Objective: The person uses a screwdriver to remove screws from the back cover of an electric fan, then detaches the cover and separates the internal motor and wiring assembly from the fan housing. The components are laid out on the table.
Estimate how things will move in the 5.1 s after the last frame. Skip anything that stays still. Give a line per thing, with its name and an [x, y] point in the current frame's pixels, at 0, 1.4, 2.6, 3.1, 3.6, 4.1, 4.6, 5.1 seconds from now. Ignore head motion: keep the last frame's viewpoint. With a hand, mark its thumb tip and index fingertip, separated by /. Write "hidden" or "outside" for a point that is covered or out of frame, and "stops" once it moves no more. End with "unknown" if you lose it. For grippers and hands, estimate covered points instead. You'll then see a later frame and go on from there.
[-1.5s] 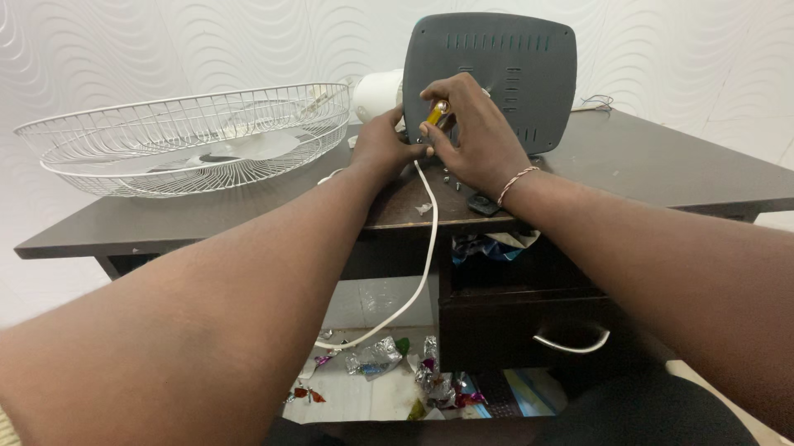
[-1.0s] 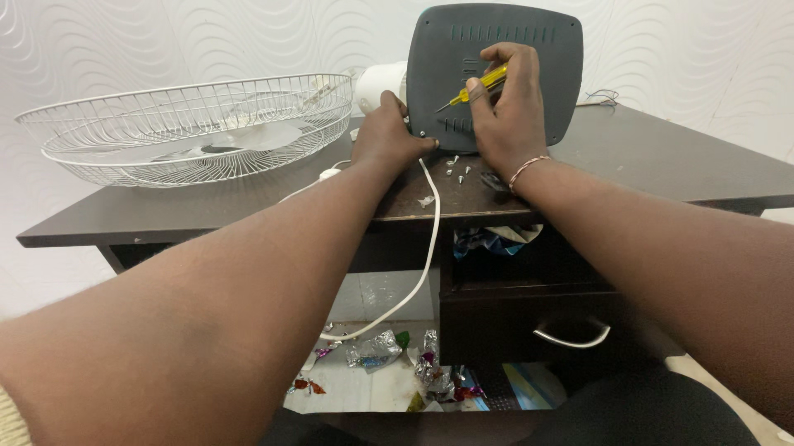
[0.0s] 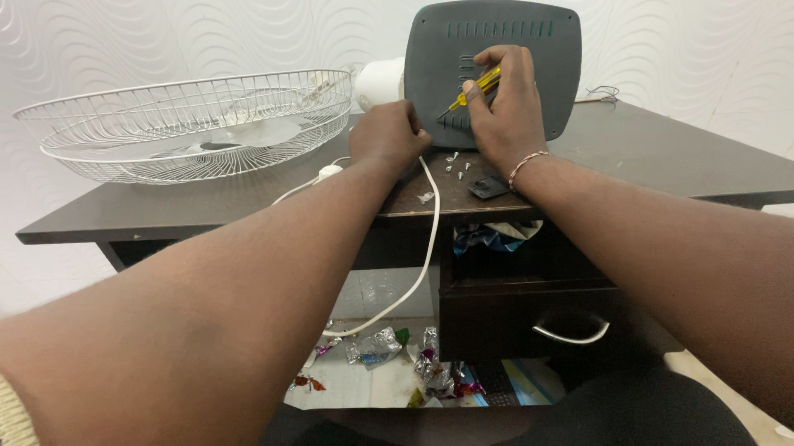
yellow screwdriver: [475, 89] [473, 91] [469, 111] [464, 126] [485, 92] [503, 65] [476, 86] [426, 52]
small silver screw: hidden hidden [440, 120] [444, 147] [438, 160] stops
left hand: [425, 139]/[412, 132] [425, 110]/[411, 120] [435, 113]/[429, 117] [422, 116]/[416, 120] [421, 115]/[417, 119] [422, 116]/[419, 116] [442, 119]/[434, 116] [391, 79]/[392, 87]
right hand: [470, 86]/[485, 61] [470, 82]/[483, 60] [444, 118]/[452, 118] [447, 140]/[449, 142] [482, 95]/[479, 87] [479, 67]/[494, 48] [461, 76]/[499, 59] [477, 71]/[481, 87]

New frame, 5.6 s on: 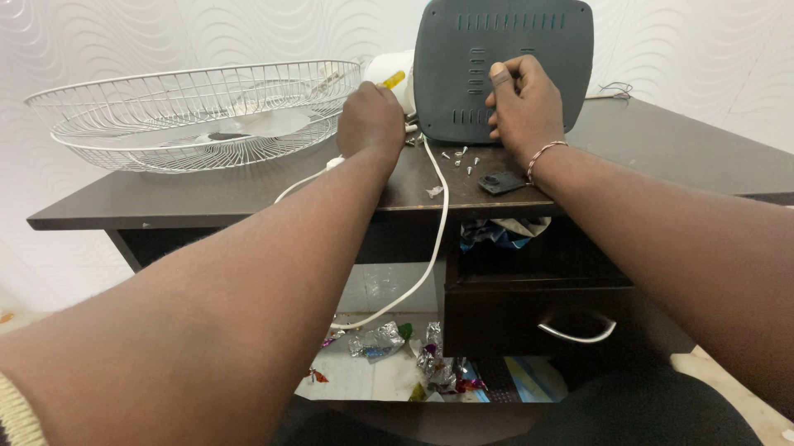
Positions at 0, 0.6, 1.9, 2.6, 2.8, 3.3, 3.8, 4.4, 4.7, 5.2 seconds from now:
yellow screwdriver: [390, 82] [413, 123] hidden hidden hidden hidden hidden hidden hidden [420, 123]
left hand: [380, 85]/[379, 104] [404, 120]/[388, 123] [434, 107]/[412, 90] [433, 124]/[408, 96] [434, 123]/[409, 94] [448, 121]/[407, 86] [436, 117]/[401, 76] [392, 128]/[385, 123] [410, 132]/[400, 119] [422, 137]/[407, 118]
right hand: [494, 65]/[495, 82] [535, 81]/[558, 61] [542, 94]/[599, 75] [533, 94]/[595, 70] [537, 88]/[601, 73] [531, 78]/[603, 73] [524, 83]/[593, 79] [558, 83]/[604, 76] [560, 84]/[604, 71] [561, 86]/[598, 72]

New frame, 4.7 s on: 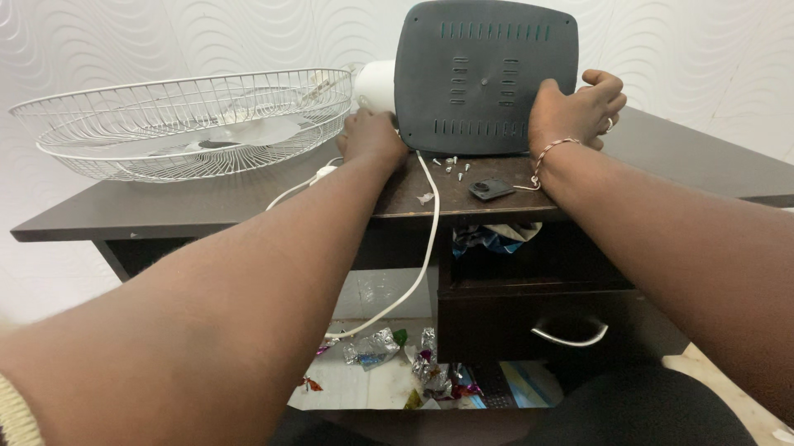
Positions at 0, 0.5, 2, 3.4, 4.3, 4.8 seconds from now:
yellow screwdriver: hidden [412, 132] [404, 133] [389, 64] [432, 24] [494, 12]
dark grey vented cover: [486, 79] [503, 81] [513, 81] stops
left hand: [402, 141]/[392, 128] [414, 146]/[399, 127] [411, 146]/[377, 124] [359, 55]/[354, 68] [392, 37]/[388, 41] [433, 6]/[421, 10]
right hand: [548, 93]/[591, 80] [549, 96]/[585, 82] [546, 94]/[575, 82] [476, 90]/[472, 118] [463, 39]/[471, 39] outside/[507, 23]

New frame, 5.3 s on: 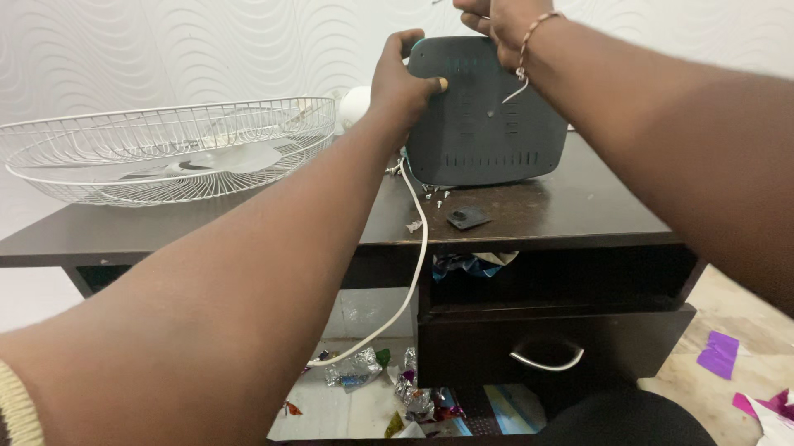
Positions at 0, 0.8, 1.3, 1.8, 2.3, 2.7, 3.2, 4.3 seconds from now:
yellow screwdriver: [466, 26] [452, 11] [454, 10] [462, 10] [460, 10] [488, 5] [591, 37] [614, 114]
left hand: [445, 85]/[426, 34] [446, 89]/[423, 37] [444, 89]/[423, 38] [446, 86]/[424, 34] [443, 86]/[421, 32] [441, 84]/[421, 30] [430, 84]/[408, 31] [421, 108]/[396, 81]

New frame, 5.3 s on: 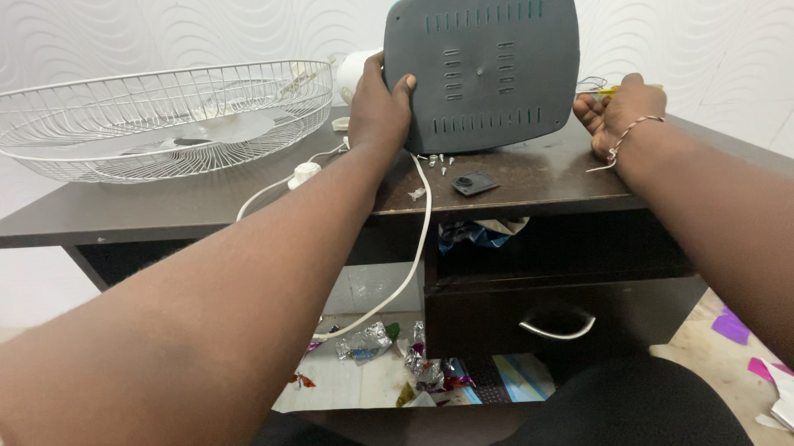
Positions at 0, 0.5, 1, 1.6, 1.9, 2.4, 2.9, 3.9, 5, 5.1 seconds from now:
yellow screwdriver: [607, 93] [612, 78] [620, 67] [620, 66] [624, 76] [627, 75] [623, 77] [512, 93] [480, 99] [492, 100]
left hand: [410, 78]/[384, 56] [410, 81]/[382, 57] [411, 82]/[384, 59] [414, 83]/[390, 59] [415, 81]/[391, 55] [402, 78]/[377, 61] [408, 80]/[382, 67] [395, 76]/[388, 80] [381, 75]/[377, 94] [389, 79]/[384, 105]
right hand: [632, 91]/[603, 98] [646, 65]/[605, 83] [643, 44]/[617, 69] [633, 62]/[622, 67] [644, 75]/[634, 79] [635, 58]/[660, 64] [643, 37]/[634, 68] [497, 95]/[507, 85] [467, 92]/[474, 94] [486, 81]/[490, 88]

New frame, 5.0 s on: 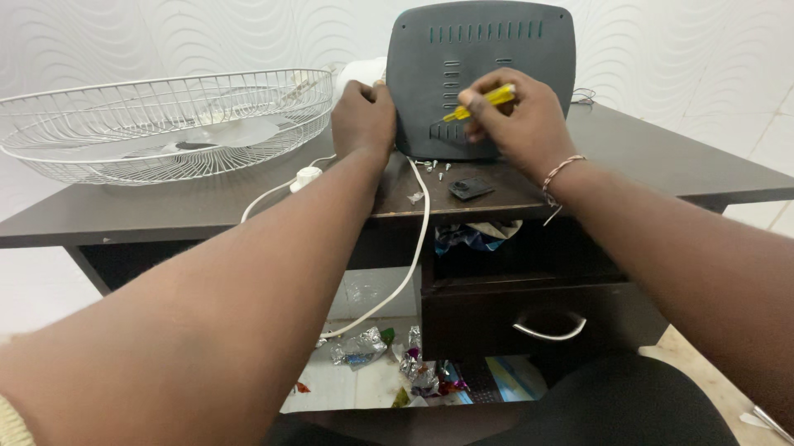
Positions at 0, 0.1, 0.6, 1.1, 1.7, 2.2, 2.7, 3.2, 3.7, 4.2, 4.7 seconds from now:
yellow screwdriver: [475, 105] [487, 106] [597, 136] [586, 109] [586, 103] [600, 98] [573, 82] [559, 153] [618, 143] [659, 83] [629, 108]
dark grey vented cover: [480, 82] [481, 80] [485, 82] [482, 85] [480, 82] [480, 77] [464, 69] [488, 58] [654, 41] [598, 63] [574, 113]
teal fan base housing: hidden hidden hidden hidden hidden [428, 154] [428, 154] [428, 154] [474, 82] [472, 83] [467, 83]
left hand: [379, 81]/[374, 99] [386, 85]/[381, 110] [431, 109]/[387, 105] [428, 123]/[387, 104] [421, 117]/[386, 106] [414, 97]/[383, 95] [377, 71]/[369, 77] [360, 67]/[371, 89] [399, 109]/[380, 105] [389, 111]/[377, 107] [382, 101]/[371, 101]
right hand: [463, 98]/[470, 100] [481, 88]/[485, 95] [614, 104]/[606, 102] [537, 87]/[575, 104] [539, 80]/[563, 105] [589, 60]/[576, 103] [555, 48]/[554, 91] [597, 64]/[575, 80] [693, 93]/[669, 108] [625, 70]/[645, 70] [613, 118]/[599, 114]

